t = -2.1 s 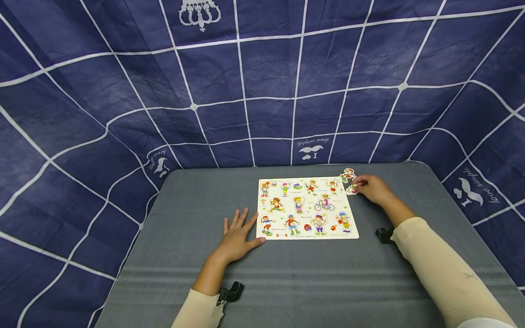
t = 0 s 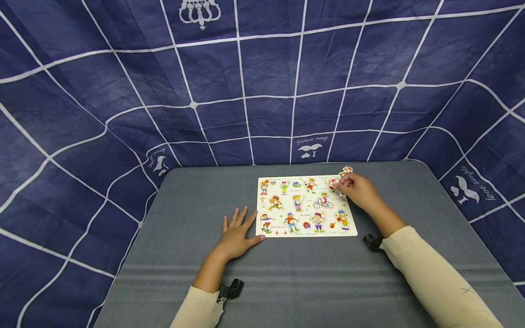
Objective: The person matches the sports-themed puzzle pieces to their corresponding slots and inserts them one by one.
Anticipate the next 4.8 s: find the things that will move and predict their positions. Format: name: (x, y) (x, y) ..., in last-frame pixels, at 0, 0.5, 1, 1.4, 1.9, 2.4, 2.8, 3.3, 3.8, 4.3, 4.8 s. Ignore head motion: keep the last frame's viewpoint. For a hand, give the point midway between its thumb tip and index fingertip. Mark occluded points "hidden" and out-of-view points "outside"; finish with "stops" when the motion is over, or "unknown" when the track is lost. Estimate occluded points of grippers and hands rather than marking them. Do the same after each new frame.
puzzle piece of a child with pink headwear: (336, 186) (326, 186) (313, 187) (304, 187) (293, 186) (286, 188) stops
right hand: (339, 187) (328, 187) (314, 188) (303, 187) (291, 186) (284, 187) stops

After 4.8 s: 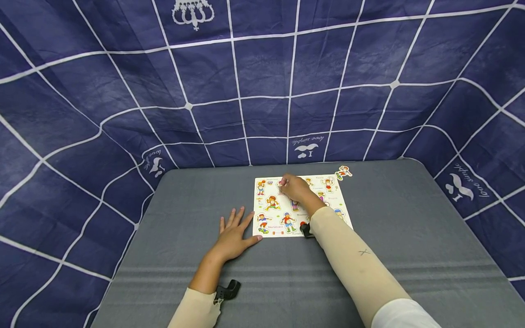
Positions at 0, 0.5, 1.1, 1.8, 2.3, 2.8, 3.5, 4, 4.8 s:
right hand: (278, 188) (278, 188) (282, 180) (302, 169) (316, 164) (329, 164) (344, 169) stops

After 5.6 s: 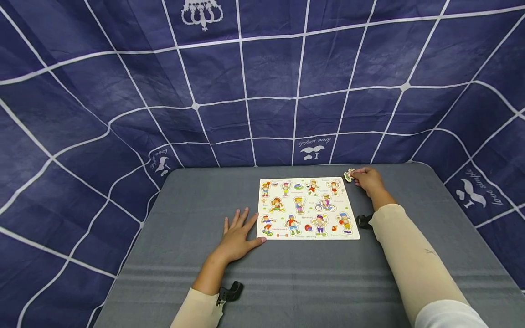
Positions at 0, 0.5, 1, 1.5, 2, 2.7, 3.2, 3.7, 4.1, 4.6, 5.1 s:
skateboarder puzzle piece: (349, 175) (352, 175) (351, 175) (345, 176) (340, 179) (328, 189) (314, 199) (302, 206) (290, 215) (276, 221) (268, 225)
right hand: (353, 174) (354, 174) (353, 173) (348, 174) (342, 175) (329, 185) (312, 196) (300, 203) (287, 211) (272, 217) (265, 222)

